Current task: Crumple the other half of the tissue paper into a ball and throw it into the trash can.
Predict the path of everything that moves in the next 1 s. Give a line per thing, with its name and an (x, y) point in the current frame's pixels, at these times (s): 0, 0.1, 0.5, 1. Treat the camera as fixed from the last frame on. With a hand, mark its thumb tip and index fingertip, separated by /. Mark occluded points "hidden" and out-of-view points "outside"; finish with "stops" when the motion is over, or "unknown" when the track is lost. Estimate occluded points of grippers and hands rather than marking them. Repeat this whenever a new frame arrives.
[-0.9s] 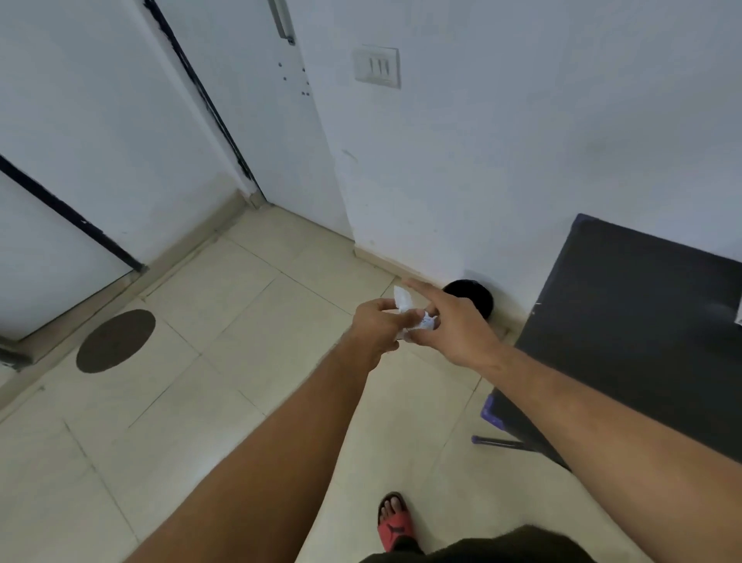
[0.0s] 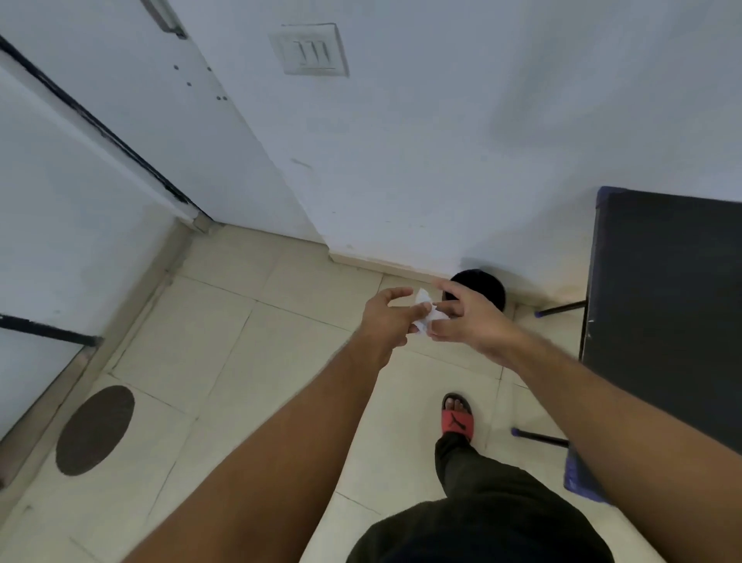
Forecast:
white crumpled tissue paper: (427, 311) (436, 301) (468, 267) (471, 291)
left hand: (431, 304)/(415, 294) (440, 291)/(427, 286) (467, 256)/(458, 253) (456, 289)/(453, 274)
right hand: (428, 331)/(429, 289) (433, 317)/(429, 287) (475, 268)/(472, 268) (477, 292)/(481, 294)

